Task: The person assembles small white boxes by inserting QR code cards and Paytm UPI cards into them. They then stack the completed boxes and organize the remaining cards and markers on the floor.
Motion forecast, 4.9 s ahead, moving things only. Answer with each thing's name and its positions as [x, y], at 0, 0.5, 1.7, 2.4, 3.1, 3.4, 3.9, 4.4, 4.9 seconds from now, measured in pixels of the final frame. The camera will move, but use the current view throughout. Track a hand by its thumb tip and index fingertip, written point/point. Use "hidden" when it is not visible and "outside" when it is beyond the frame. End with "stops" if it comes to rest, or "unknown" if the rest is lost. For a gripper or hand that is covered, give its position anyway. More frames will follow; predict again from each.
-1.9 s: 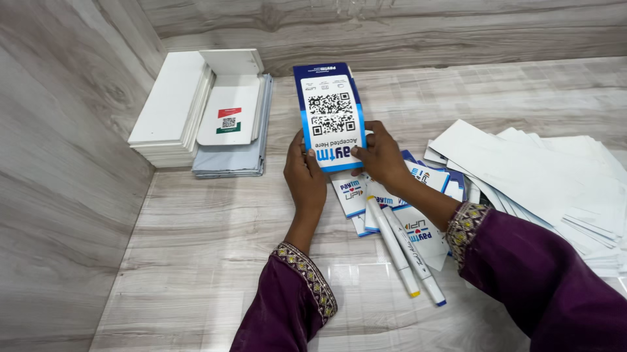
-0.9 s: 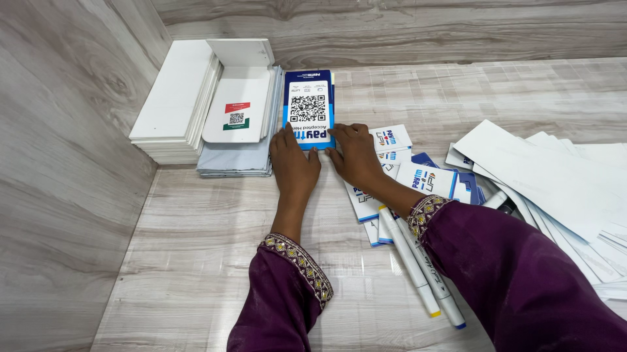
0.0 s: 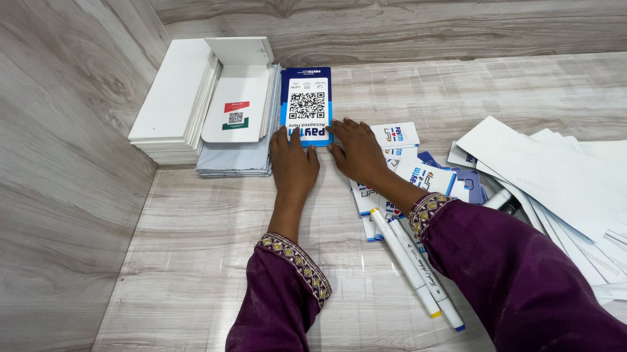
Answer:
blue Paytm QR card: [536, 174] [536, 174] [536, 174] [536, 174] [536, 174] [524, 171] [542, 163] [487, 197] [443, 196]
blue Paytm QR card: hidden hidden hidden hidden hidden hidden hidden [591, 194] [548, 182]
left hand: [311, 147]/[295, 129] [309, 144]/[294, 126] [314, 145]/[286, 125] [314, 141]/[288, 126] [345, 149]/[327, 134] [395, 177]/[375, 153] [426, 185]/[423, 172] [441, 205]/[404, 152] [407, 191]/[399, 169]
right hand: [330, 148]/[329, 129] [331, 145]/[327, 127] [331, 145]/[332, 135] [332, 145]/[330, 129] [371, 142]/[364, 145] [498, 196]/[511, 159] [558, 183]/[555, 180] [505, 203]/[496, 195] [533, 207]/[537, 185]

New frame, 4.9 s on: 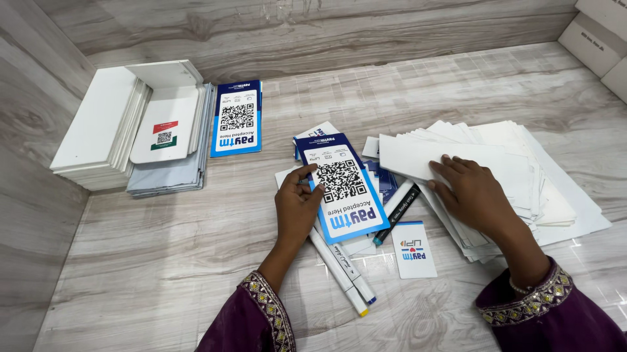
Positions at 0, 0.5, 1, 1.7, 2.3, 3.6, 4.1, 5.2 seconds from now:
blue Paytm QR card: [342, 186] [345, 189] [329, 179] [377, 205] [388, 219] hidden hidden hidden
blue Paytm QR card: [436, 161] [428, 166] [375, 204] [339, 191] [349, 199] hidden hidden hidden
blue Paytm QR card: hidden hidden [463, 167] [448, 160] [434, 155] [340, 181] [344, 195] [343, 194]
blue Paytm QR card: hidden hidden hidden hidden hidden [461, 172] [461, 172] [399, 175]
white marker with yellow ends: [339, 272] [339, 272] [339, 272] [339, 272] [339, 272] [293, 288] [288, 257] [288, 257]
white marker with blue ends: [349, 266] [349, 266] [349, 266] [349, 266] [349, 266] [306, 287] [303, 266] [303, 266]
left hand: [323, 186]/[315, 167] [329, 190]/[324, 170] [334, 181]/[333, 173] [320, 181]/[296, 152] [335, 185]/[339, 176] [326, 182]/[312, 161] [329, 195]/[299, 160] [324, 173]/[325, 171]
right hand: [431, 186]/[434, 166] [430, 176]/[440, 177] [406, 182]/[397, 176] [436, 179]/[437, 169] [468, 151]/[465, 155] [319, 293]/[302, 267] [422, 196]/[420, 160] [426, 161]/[415, 161]

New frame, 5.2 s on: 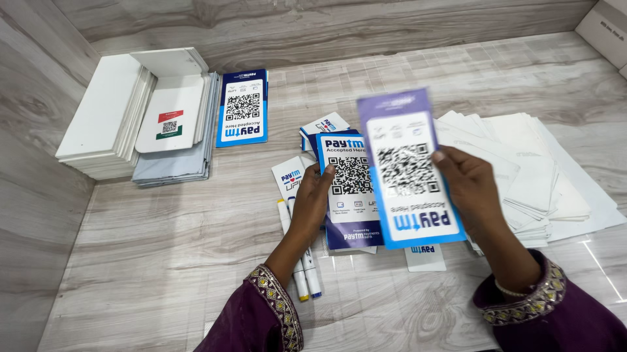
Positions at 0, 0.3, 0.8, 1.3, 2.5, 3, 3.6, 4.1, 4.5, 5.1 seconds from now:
blue Paytm QR card: [409, 169] [358, 193] [358, 194] [354, 210] hidden hidden hidden hidden hidden hidden
blue Paytm QR card: hidden [449, 161] [438, 158] [384, 182] [366, 191] [367, 188] hidden hidden hidden hidden
blue Paytm QR card: hidden hidden hidden [475, 167] [458, 157] [455, 151] [371, 187] [373, 183] [351, 154] [362, 155]
left hand: [331, 166]/[332, 164] [347, 190]/[331, 163] [344, 185]/[331, 167] [336, 168]/[338, 167] [343, 186]/[332, 165] [343, 185]/[331, 165] [354, 184]/[334, 161] [359, 191]/[340, 161] [341, 173]/[328, 153] [308, 164]/[291, 141]
right hand: [437, 156]/[425, 155] [387, 187]/[387, 165] [433, 178]/[441, 166] [413, 171]/[398, 174] [452, 174]/[456, 163] [449, 164]/[464, 166] [402, 169]/[398, 169] [392, 179]/[397, 187] [381, 192]/[401, 156] [409, 172]/[411, 168]

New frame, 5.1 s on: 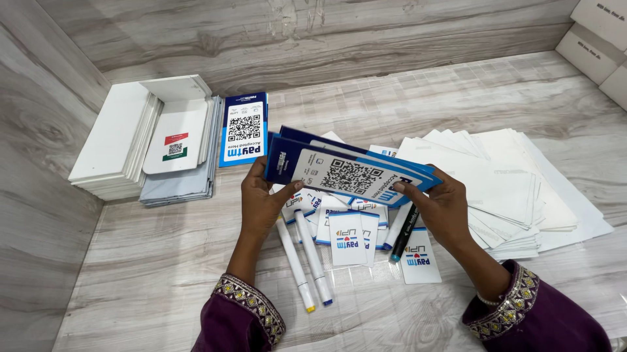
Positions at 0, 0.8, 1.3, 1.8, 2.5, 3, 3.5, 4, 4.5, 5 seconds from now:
blue Paytm QR card: [351, 173] [345, 177] [271, 130] [236, 128] [238, 129] [232, 131] [239, 132] stops
left hand: [303, 182]/[287, 161] [301, 185]/[293, 167] [220, 172]/[214, 165] [224, 168]/[207, 154] [224, 171]/[208, 157] [230, 177]/[204, 161] [238, 169]/[205, 154] [231, 166]/[207, 150] [239, 164]/[212, 153] [278, 166]/[271, 154]
right hand: [399, 187]/[401, 183] [396, 184]/[400, 184] [298, 155]/[299, 151] [242, 144]/[238, 149] [243, 157]/[234, 164] [243, 155]/[245, 162] [260, 175]/[269, 125] [260, 175]/[261, 114] [261, 174]/[259, 117] [301, 179]/[287, 154]

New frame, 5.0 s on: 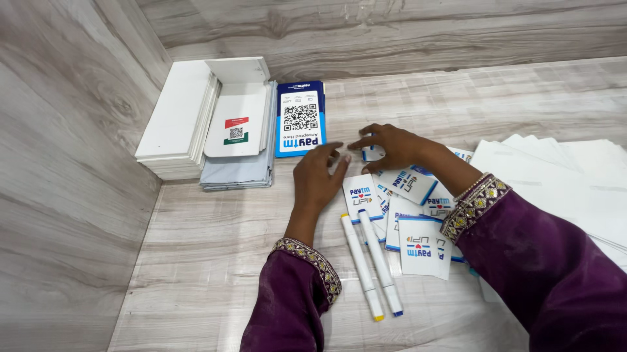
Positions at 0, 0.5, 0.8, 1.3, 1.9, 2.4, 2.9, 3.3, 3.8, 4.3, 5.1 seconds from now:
blue Paytm QR card: [544, 186] [544, 186] [521, 192] [503, 187] [452, 211] [412, 199] [409, 200] [459, 227] [458, 226] [462, 231] [464, 234]
Paytm QR card with yellow strip: hidden hidden hidden hidden [581, 199] [534, 184] [504, 183] [435, 198] [432, 199] [436, 200] hidden
blue Paytm QR card: hidden hidden hidden hidden hidden hidden hidden [563, 195] [528, 179] [572, 157] [438, 203]
left hand: [348, 158]/[339, 146] [367, 171]/[361, 160] [438, 196]/[435, 180] [431, 202]/[430, 189] [446, 211]/[433, 176] [402, 194]/[387, 170] [410, 188]/[397, 170] [418, 200]/[399, 169] [412, 196]/[398, 171] [418, 190]/[403, 173] [417, 198]/[405, 174]
right hand: [365, 175]/[350, 146] [465, 199]/[465, 162] [526, 226]/[534, 189] [527, 209]/[546, 210] [498, 191]/[487, 188] [526, 208]/[525, 188] [539, 175]/[517, 177] [502, 204]/[507, 168] [544, 192]/[548, 196] [605, 158]/[597, 167] [508, 205]/[526, 178]

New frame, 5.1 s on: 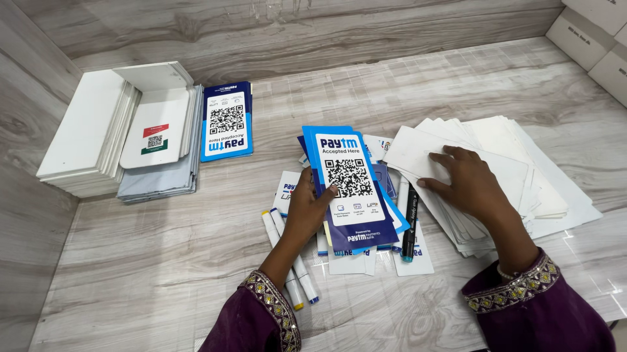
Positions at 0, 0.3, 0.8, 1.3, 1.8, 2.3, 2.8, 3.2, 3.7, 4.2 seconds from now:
blue Paytm QR card: [451, 166] [429, 150] [460, 133] [353, 192] [349, 195] [349, 195] [345, 194] hidden hidden hidden
blue Paytm QR card: hidden hidden hidden [467, 174] [450, 168] [441, 154] [402, 158] [343, 160] [365, 168] [370, 135]
left hand: [337, 188]/[326, 166] [337, 187]/[326, 166] [335, 180]/[329, 167] [341, 191]/[328, 166] [332, 185]/[327, 169] [333, 184]/[325, 167] [331, 174]/[330, 167] [336, 179]/[328, 159] [351, 190]/[324, 150] [342, 192]/[327, 152]
right hand: [420, 183]/[435, 157] [438, 164]/[446, 166] [491, 124]/[479, 144] [394, 182]/[393, 155] [436, 188]/[436, 169] [441, 173]/[455, 173] [436, 146]/[434, 161] [377, 188]/[388, 156] [384, 185]/[384, 165] [380, 191]/[383, 163]

